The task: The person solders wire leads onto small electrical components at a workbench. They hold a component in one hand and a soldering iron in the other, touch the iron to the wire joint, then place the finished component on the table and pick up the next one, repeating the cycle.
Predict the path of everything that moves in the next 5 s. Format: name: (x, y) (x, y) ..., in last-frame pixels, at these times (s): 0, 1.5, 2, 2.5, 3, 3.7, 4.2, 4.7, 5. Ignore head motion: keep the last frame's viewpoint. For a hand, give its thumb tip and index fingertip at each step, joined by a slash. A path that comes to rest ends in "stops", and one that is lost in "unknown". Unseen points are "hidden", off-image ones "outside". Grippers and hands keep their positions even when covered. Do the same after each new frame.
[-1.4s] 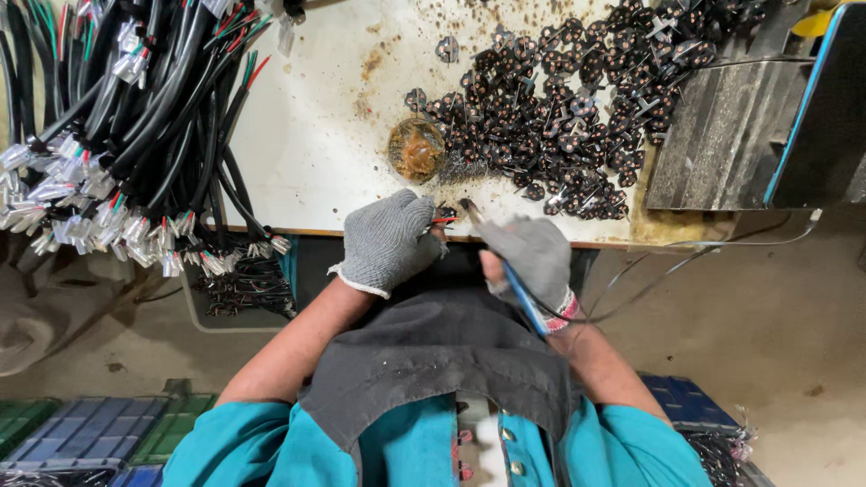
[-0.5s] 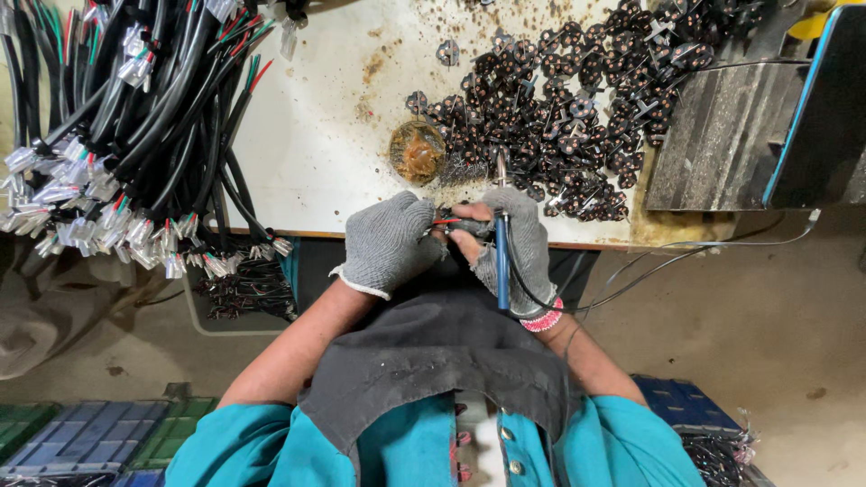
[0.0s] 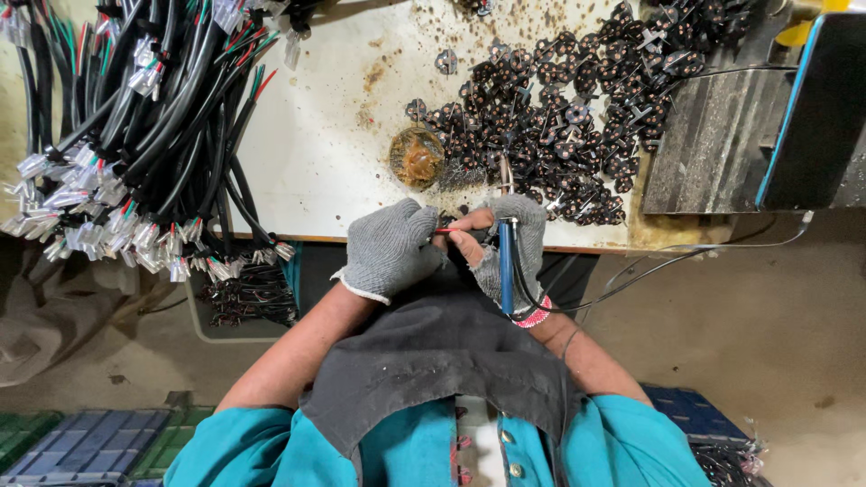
blue-handled soldering iron: (506, 239) (511, 250) (515, 250) (495, 233) (496, 238) (510, 248) (487, 240) stops
black cable with red and green leads: (433, 231) (432, 241) (376, 219) (366, 168) (365, 170) (436, 255) (425, 229) stops
small round black component: (445, 221) (454, 213) (388, 183) (372, 135) (367, 138) (459, 234) (442, 221) stops
left hand: (441, 238)/(430, 229) (449, 256)/(436, 248) (400, 221)/(386, 225) (387, 174)/(373, 176) (384, 177)/(369, 183) (443, 268)/(432, 263) (431, 237)/(421, 229) (435, 230)/(428, 223) (436, 230)/(429, 223)
right hand: (453, 229)/(459, 229) (457, 249)/(468, 244) (467, 235)/(475, 235) (460, 221)/(464, 215) (459, 224)/(463, 217) (456, 243)/(476, 234) (452, 230)/(452, 215) (450, 236)/(459, 227) (452, 235)/(461, 230)

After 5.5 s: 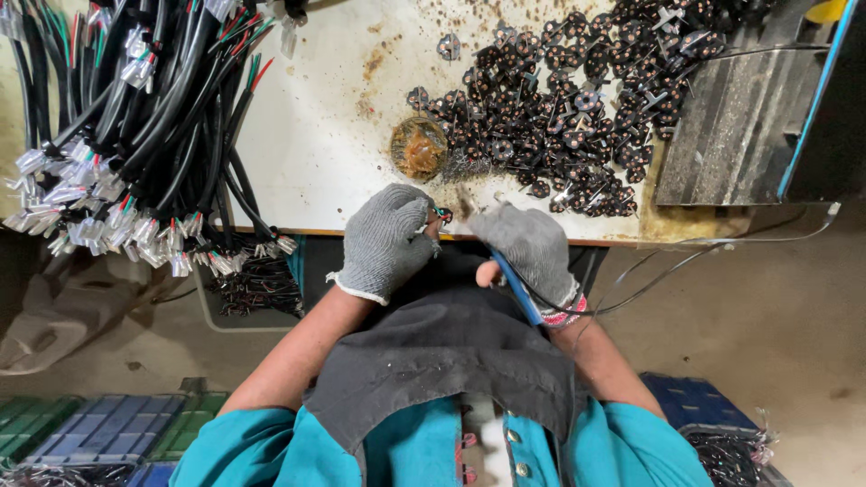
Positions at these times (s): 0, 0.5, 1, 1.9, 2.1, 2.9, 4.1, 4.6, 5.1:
blue-handled soldering iron: (502, 262) (493, 270) (484, 266) (485, 264) (487, 265) (503, 239) (514, 232) (490, 224) (474, 233)
right hand: (468, 279)/(477, 227) (469, 254)/(476, 254) (463, 253)/(471, 265) (463, 258)/(480, 270) (463, 256)/(481, 273) (479, 236)/(486, 218) (475, 219)/(491, 200) (475, 214)/(467, 197) (456, 219)/(451, 210)

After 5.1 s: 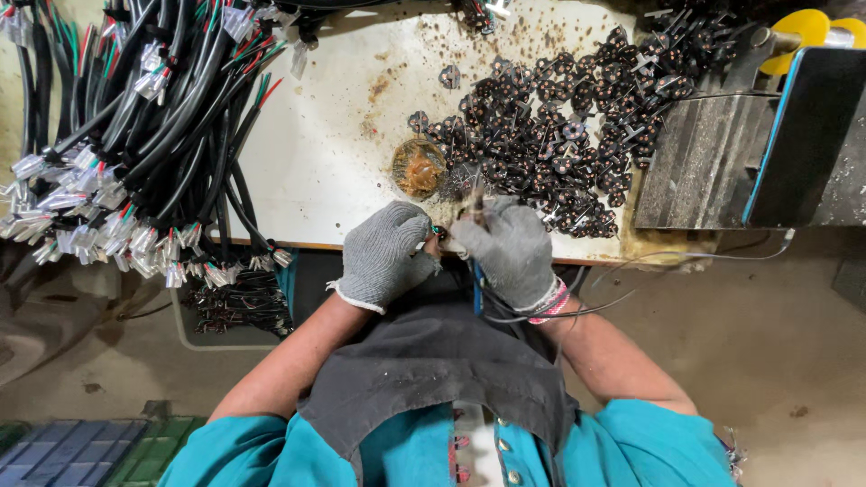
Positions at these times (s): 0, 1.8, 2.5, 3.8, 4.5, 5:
blue-handled soldering iron: (478, 248) (491, 274) (480, 256) (514, 279) (521, 284) (510, 272)
black cable with red and green leads: (425, 238) outside outside hidden hidden hidden
small round black component: (440, 233) (527, 17) hidden hidden hidden hidden
left hand: (433, 238)/(424, 233) (489, 113)/(484, 85) (440, 322)/(449, 301) (432, 297)/(432, 267) (450, 277)/(439, 282) (437, 308)/(438, 287)
right hand: (460, 234)/(457, 225) (472, 251)/(469, 250) (453, 239)/(459, 234) (464, 282)/(467, 275) (465, 283)/(472, 274) (464, 283)/(487, 239)

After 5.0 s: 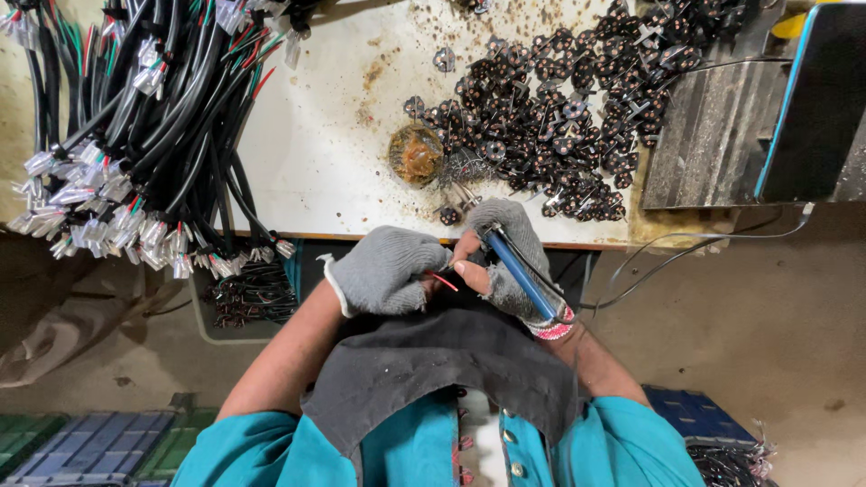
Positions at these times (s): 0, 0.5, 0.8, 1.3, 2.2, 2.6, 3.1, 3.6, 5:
blue-handled soldering iron: (503, 253) (517, 252) (514, 254) (511, 246) (491, 237) (482, 239) (503, 261) (498, 271) (491, 276)
black cable with red and green leads: (430, 273) (431, 247) (428, 243) (421, 248) (364, 173) (365, 177) (420, 225) stops
left hand: (432, 291)/(433, 271) (437, 252)/(436, 250) (433, 242)/(429, 241) (439, 256)/(432, 246) (390, 177)/(378, 177) (391, 181)/(381, 181) (430, 229)/(426, 223) stops
right hand: (457, 265)/(479, 219) (459, 244)/(464, 244) (458, 244)/(468, 244) (457, 249)/(468, 244) (451, 223)/(461, 206) (445, 225)/(454, 210) (478, 271)/(483, 226) (474, 260)/(476, 250) (471, 269)/(467, 250)

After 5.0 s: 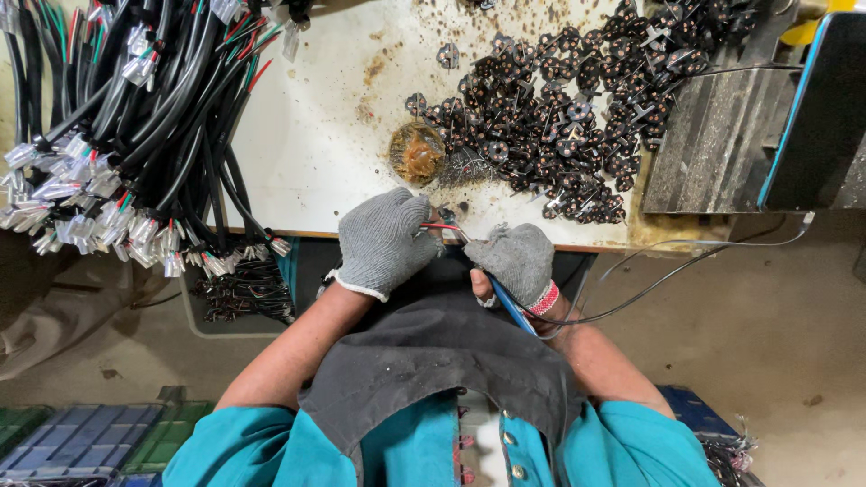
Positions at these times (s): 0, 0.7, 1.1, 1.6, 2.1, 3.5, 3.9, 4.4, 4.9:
blue-handled soldering iron: (492, 280) (489, 282) (512, 259) (498, 230) (504, 236) (497, 230) (495, 233) (502, 252) (474, 252)
black cable with red and green leads: (425, 226) (425, 226) (425, 227) (427, 227) (432, 236) (364, 166) (367, 170) (416, 249) (430, 250)
small round black component: (445, 215) (445, 215) (445, 215) (444, 214) (443, 215) (367, 131) (369, 136) (440, 226) (446, 244)
left hand: (438, 231)/(423, 223) (436, 233)/(421, 222) (434, 233)/(425, 224) (439, 233)/(424, 222) (442, 244)/(435, 232) (394, 173)/(380, 174) (392, 173)/(377, 175) (430, 268)/(422, 266) (431, 264)/(425, 257)
right hand: (472, 272)/(468, 253) (473, 265)/(468, 254) (477, 262)/(489, 227) (449, 231)/(476, 206) (452, 234)/(464, 232) (457, 215)/(459, 210) (457, 218)/(461, 214) (449, 253)/(473, 232) (457, 243)/(448, 227)

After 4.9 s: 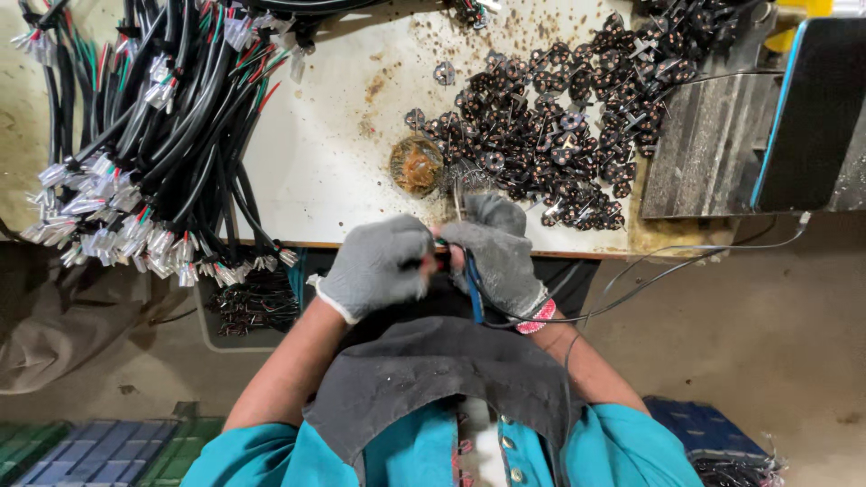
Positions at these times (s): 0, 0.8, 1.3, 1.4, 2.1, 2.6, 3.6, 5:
blue-handled soldering iron: (468, 256) (474, 244) (479, 251) (489, 263) (476, 273) (473, 274) (479, 276) (537, 221)
black cable with red and green leads: (425, 254) (421, 233) (419, 235) stops
small round black component: (441, 249) (438, 224) (436, 227) (433, 226) stops
left hand: (427, 268)/(420, 260) (427, 231)/(419, 226) stops
right hand: (451, 248)/(442, 232) (440, 233)/(443, 216) (444, 259)/(452, 224) (453, 276)/(463, 228) (461, 266)/(451, 249) (455, 265)/(449, 250) (466, 272)/(455, 256) (511, 205)/(514, 190)

